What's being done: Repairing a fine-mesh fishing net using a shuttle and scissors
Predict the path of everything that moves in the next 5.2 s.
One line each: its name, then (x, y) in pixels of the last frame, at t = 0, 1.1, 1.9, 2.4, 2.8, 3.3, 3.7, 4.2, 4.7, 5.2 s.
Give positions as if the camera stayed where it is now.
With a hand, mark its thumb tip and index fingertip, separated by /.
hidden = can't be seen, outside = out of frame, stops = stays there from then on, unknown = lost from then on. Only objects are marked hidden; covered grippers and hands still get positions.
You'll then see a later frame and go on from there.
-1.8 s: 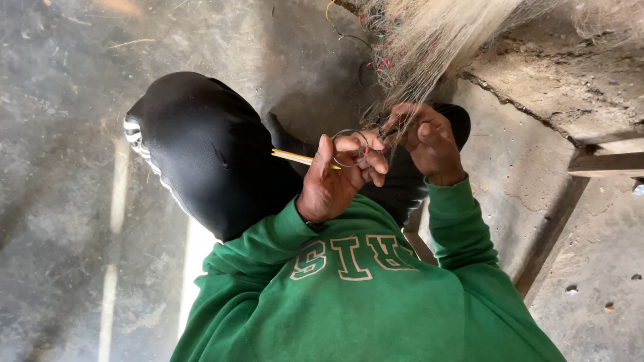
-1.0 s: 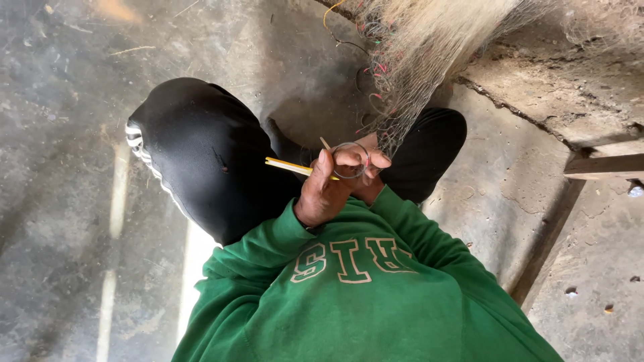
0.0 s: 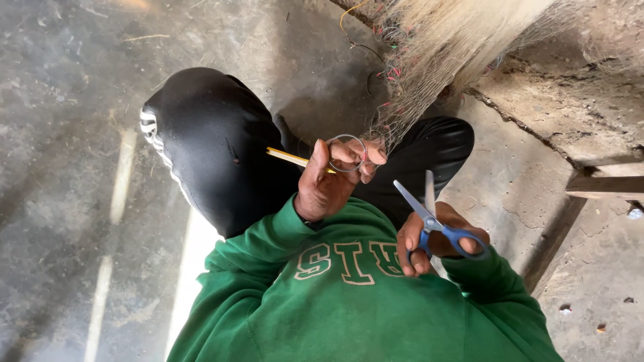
yellow netting shuttle: (299, 160) (293, 162) (296, 165) (310, 159) (323, 138) (306, 147) (298, 165) (290, 178) (289, 182) (291, 184)
blue-handled scissors: (433, 223) (428, 206) (464, 206) (499, 168) (502, 175) (476, 185) (450, 165) (417, 218) (404, 202) (407, 198)
pale fine-mesh fishing net: (443, 45) (435, 47) (441, 48) (460, 51) (473, 51) (457, 58) (459, 53) (447, 49) (434, 50) (436, 51)
metal ring with red tie: (346, 153) (345, 153) (350, 161) (369, 161) (388, 168) (376, 168) (373, 170) (363, 162) stops
left hand: (318, 143)/(352, 159) (321, 146)/(355, 160) (323, 152)/(357, 170) (345, 158)/(375, 171) (347, 118)/(366, 142) (347, 123)/(360, 143) (341, 136)/(355, 152) (333, 143)/(346, 160) (332, 148)/(349, 160) (337, 151)/(351, 163)
right hand: (472, 250)/(409, 247) (450, 233)/(414, 230) (453, 247)/(425, 188) (499, 218)/(456, 169) (505, 211)/(463, 179) (477, 230)/(442, 178) (449, 208)/(427, 159) (430, 254)/(406, 225) (410, 233)/(396, 208) (411, 224)/(398, 203)

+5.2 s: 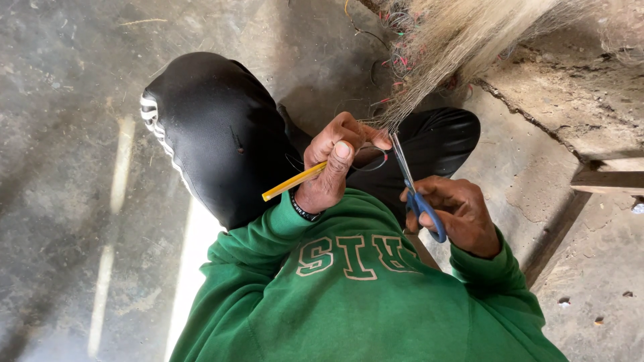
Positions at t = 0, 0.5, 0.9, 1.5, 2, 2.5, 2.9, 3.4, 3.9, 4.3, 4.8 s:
yellow netting shuttle: (297, 180) (298, 181) (298, 181) (285, 150) (286, 143) (291, 144) (318, 173) (360, 202) (491, 135) (492, 134) (573, 154)
blue-handled scissors: (415, 194) (420, 188) (420, 186) (417, 210) (375, 169) (375, 177) (380, 171) stops
pale fine-mesh fishing net: (455, 40) (457, 40) (456, 41) (455, 36) (463, 36) (472, 31) (486, 36) (495, 33) (491, 15) (492, 8) (488, 13)
metal ring with red tie: (369, 159) (369, 160) (369, 160) (364, 160) (363, 156) (370, 158) (368, 155) (366, 151) (364, 148) stops
left hand: (345, 146)/(359, 158) (346, 148)/(359, 160) (351, 146)/(360, 159) (326, 121)/(345, 137) (324, 113)/(343, 133) (328, 115)/(349, 135) (361, 129)/(367, 153) (382, 148)/(374, 148) (355, 124)/(350, 111) (354, 122)/(350, 118) (349, 120)/(348, 116)
right hand: (419, 221)/(405, 199) (436, 215)/(410, 201) (438, 212)/(414, 200) (425, 220)/(408, 203) (376, 175)/(382, 169) (376, 174)/(385, 172) (314, 204)/(305, 170) (349, 222)/(335, 209) (479, 154)/(493, 107) (479, 146)/(455, 138) (519, 161)/(523, 150)

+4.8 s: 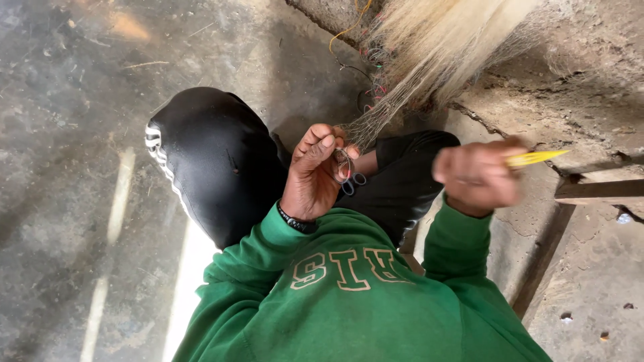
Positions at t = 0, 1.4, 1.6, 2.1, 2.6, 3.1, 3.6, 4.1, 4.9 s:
yellow netting shuttle: (528, 159) (398, 197) (399, 200) (397, 195) (386, 191) (383, 192) (384, 192) (386, 189) (425, 168)
metal ring with red tie: (344, 164) (354, 139) (349, 133) (332, 135) (336, 121) (342, 125) (348, 128) (338, 128) (327, 128)
left hand: (331, 139)/(331, 136) (388, 151)/(381, 154) (385, 149)/(385, 141) (379, 173)/(375, 108) (341, 121)/(355, 110) (360, 142)/(401, 158) (373, 128)/(389, 133) (360, 130)/(370, 130) (352, 129)/(362, 131)
right hand: (485, 169)/(486, 159) (384, 188)/(387, 182) (385, 188)/(387, 182) (385, 184)/(384, 170) (375, 182)/(375, 170) (370, 184)/(374, 170) (369, 184)/(373, 167) (371, 182)/(375, 163) (414, 159)/(409, 147)

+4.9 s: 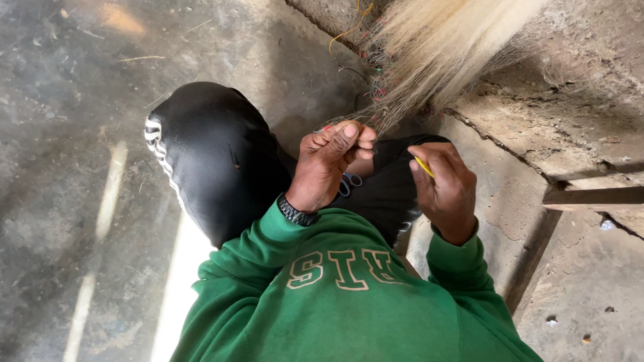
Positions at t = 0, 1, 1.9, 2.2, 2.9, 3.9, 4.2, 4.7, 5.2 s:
yellow netting shuttle: (426, 168) hidden (433, 152) (427, 153) (427, 162) (431, 143) (441, 145) (448, 133) (444, 134)
metal ring with red tie: (330, 126) (336, 120) (345, 126) (347, 126) (346, 127) (342, 122) stops
left hand: (355, 128)/(365, 130) (355, 124)/(365, 129) (381, 149)/(376, 134) (383, 148)/(376, 134) (383, 146)/(378, 137) (376, 136)/(369, 130) (371, 132)/(363, 126) (370, 134)/(361, 131) (369, 134)/(359, 131)
right hand: (415, 159)/(410, 148) outside/(630, 170) (450, 143)/(418, 157) (442, 144)/(411, 157) (441, 155)/(410, 167) (456, 134)/(421, 142) (476, 141)/(438, 130) (475, 134)/(446, 128) (477, 128)/(442, 126)

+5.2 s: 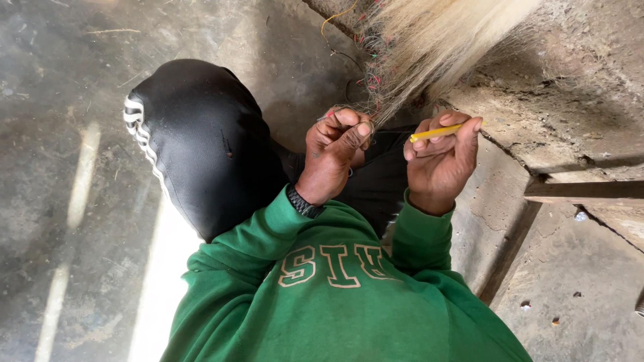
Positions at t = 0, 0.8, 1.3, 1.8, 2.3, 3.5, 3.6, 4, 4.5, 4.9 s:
yellow netting shuttle: (446, 131) (424, 136) (403, 138) (383, 149) (383, 149) (464, 195) (463, 193) (460, 190) (393, 150) (382, 141)
pale fine-mesh fishing net: (439, 42) (438, 44) (437, 42) (433, 44) (432, 45) (431, 42) (429, 42) (428, 41) (426, 42) (421, 41)
left hand: (367, 127)/(357, 124) (370, 130)/(360, 128) (370, 131)/(360, 130) (369, 130)/(358, 131) (368, 129)/(356, 131) (372, 136)/(359, 140) (372, 136)/(358, 139) (370, 133)/(356, 137) (365, 139)/(350, 142) (368, 140)/(352, 142)
right hand: (479, 126)/(444, 123) (435, 122)/(419, 130) (401, 137)/(396, 118) (385, 150)/(372, 139) (383, 149)/(375, 151) (478, 200)/(454, 193) (476, 199)/(452, 191) (472, 196)/(450, 191) (396, 151)/(400, 149) (385, 139)/(385, 141)

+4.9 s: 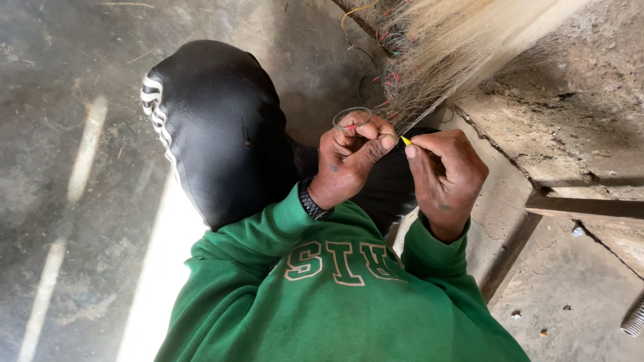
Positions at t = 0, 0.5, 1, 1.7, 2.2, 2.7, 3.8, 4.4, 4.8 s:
yellow netting shuttle: (408, 142) (404, 139) (416, 166) (415, 145) (421, 182) (425, 205) (413, 147) (440, 155) (464, 162)
metal ring with red tie: (352, 119) (360, 120) (367, 119) (367, 116) (370, 120) (370, 119) (372, 124) (377, 127) (372, 118)
left hand: (393, 139)/(376, 140) (396, 144)/(381, 142) (401, 143)/(390, 143) (398, 139)/(383, 136) (403, 145)/(386, 141) (399, 144)/(383, 139) (406, 151)/(389, 150) (408, 147)/(396, 151) (406, 141)/(384, 147)
right hand: (412, 140)/(411, 142) (403, 140)/(411, 138) (413, 159)/(404, 155) (420, 145)/(423, 142) (408, 202)/(405, 190) (420, 212)/(416, 205) (404, 153)/(416, 141) (414, 137)/(405, 129) (479, 189)/(469, 172)

